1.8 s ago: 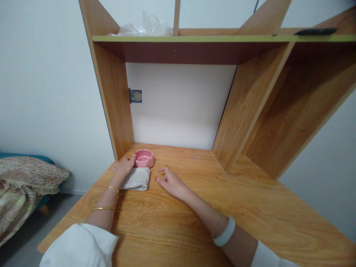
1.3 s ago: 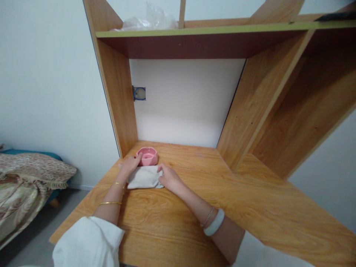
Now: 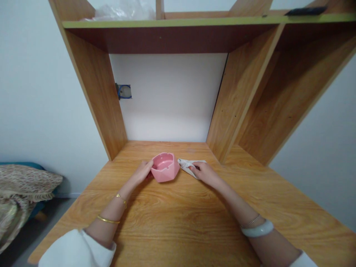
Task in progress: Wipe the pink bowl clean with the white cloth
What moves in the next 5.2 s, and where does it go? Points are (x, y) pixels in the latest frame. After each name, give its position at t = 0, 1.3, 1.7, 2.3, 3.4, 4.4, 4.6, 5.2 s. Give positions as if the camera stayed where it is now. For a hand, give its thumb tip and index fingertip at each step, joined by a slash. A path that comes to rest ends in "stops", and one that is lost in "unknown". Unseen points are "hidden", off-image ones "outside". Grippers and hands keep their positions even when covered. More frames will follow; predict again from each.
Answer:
pink faceted bowl: (165, 167) (170, 179) (170, 180) (171, 179) (176, 182) (177, 169) (179, 172) (177, 178)
white cloth: (191, 167) (191, 167) (191, 167) (186, 163) hidden (190, 177) stops
left hand: (154, 162)/(153, 174) (161, 171)/(158, 179) (160, 172)/(161, 178) (162, 172)/(164, 176) (172, 173)/(172, 171) (180, 178)/(170, 156) (180, 180)/(172, 158) (178, 180)/(173, 159)
right hand: (189, 167)/(190, 174) (186, 169)/(188, 168) (187, 170)/(189, 170) (188, 165)/(185, 164) unknown

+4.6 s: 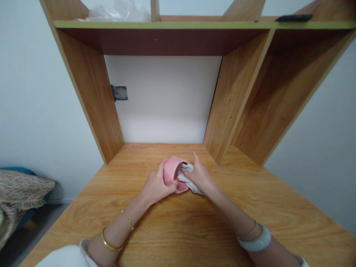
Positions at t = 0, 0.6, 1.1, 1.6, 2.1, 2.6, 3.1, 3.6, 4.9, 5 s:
pink faceted bowl: (176, 174) (174, 181) (175, 165) (175, 181) (174, 179) (176, 183) (177, 168) (175, 176) (178, 164) (177, 164)
white cloth: (189, 179) (187, 179) (188, 182) (185, 177) (182, 171) (184, 169) (188, 177) (186, 179) (188, 182) (187, 183)
right hand: (184, 171)/(192, 152) (182, 173)/(185, 151) (180, 167)/(189, 154) (182, 171)/(187, 150) (179, 179)/(184, 153) (182, 174)/(181, 152) (183, 168)/(187, 154) (184, 173)/(187, 152) (186, 166)/(186, 155) (183, 169)/(183, 158)

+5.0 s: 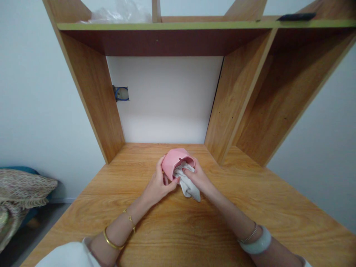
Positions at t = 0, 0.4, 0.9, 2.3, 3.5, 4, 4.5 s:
pink faceted bowl: (177, 165) (177, 176) (176, 179) (177, 168) (176, 169) (175, 175) (174, 178)
left hand: (179, 179)/(165, 157) (180, 186)/(171, 161) (176, 183)/(170, 162) (180, 181)/(167, 157) (179, 181)/(167, 156) (181, 184)/(168, 160) (172, 177)/(165, 155)
right hand: (184, 169)/(184, 158) (186, 172)/(191, 155) (178, 177)/(185, 155) (183, 171)/(186, 155) (183, 169)/(190, 154) (183, 173)/(188, 151) (186, 174)/(184, 156)

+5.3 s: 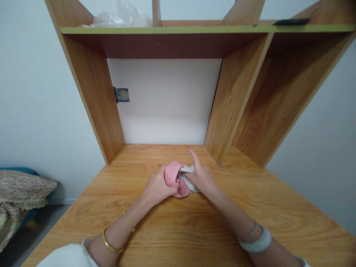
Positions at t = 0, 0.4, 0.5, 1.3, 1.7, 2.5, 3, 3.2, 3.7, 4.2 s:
pink faceted bowl: (177, 179) (162, 165) (160, 163) (168, 160) (182, 162) (207, 161) stops
white cloth: (189, 179) (185, 177) (185, 177) (171, 201) (171, 201) (171, 201) (171, 201) (170, 202) (172, 190) (169, 187)
left hand: (177, 185)/(173, 165) (157, 162)/(156, 165) (154, 160)/(156, 165) (166, 164)/(160, 160) (173, 173)/(170, 163) (170, 174)/(168, 183) (164, 177)/(164, 183) (161, 184)/(163, 182) (150, 183)/(154, 183) (152, 175)/(153, 174)
right hand: (185, 170)/(189, 150) (188, 165)/(194, 154) (189, 169)/(192, 160) (182, 164)/(182, 160) (194, 164)/(191, 158) (216, 159)/(214, 156) (185, 169)/(183, 164) (175, 192)/(172, 184) (194, 172)/(193, 171) (188, 172)/(185, 170)

